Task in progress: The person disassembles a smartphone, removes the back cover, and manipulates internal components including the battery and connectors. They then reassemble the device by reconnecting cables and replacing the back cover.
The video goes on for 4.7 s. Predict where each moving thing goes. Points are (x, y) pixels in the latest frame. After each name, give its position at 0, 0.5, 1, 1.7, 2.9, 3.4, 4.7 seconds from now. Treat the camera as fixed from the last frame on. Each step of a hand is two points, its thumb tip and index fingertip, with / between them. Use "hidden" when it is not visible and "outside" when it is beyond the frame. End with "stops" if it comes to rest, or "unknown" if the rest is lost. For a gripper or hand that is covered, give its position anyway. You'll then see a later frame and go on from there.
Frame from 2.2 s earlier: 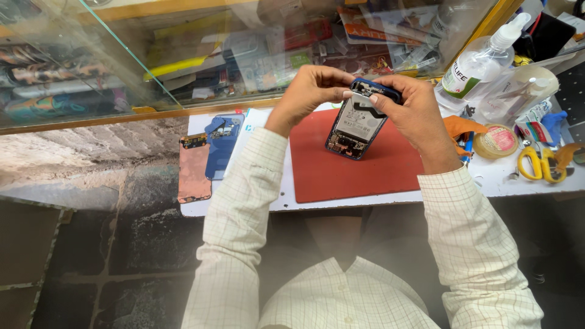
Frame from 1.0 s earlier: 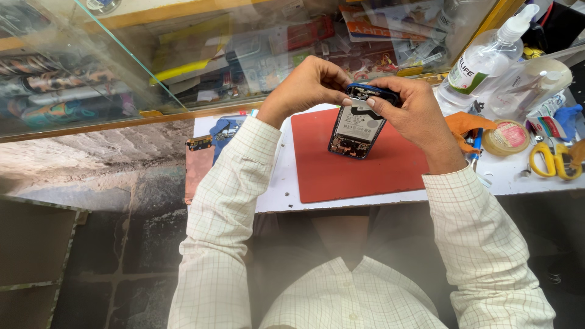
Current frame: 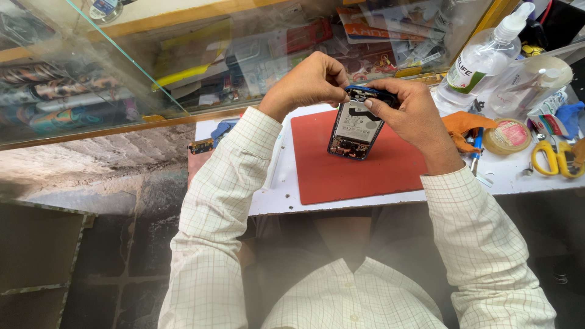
right hand: (367, 103)/(363, 89) (362, 97)/(365, 84) (360, 96)/(361, 85) (361, 94)/(363, 85) (351, 103)/(387, 76) stops

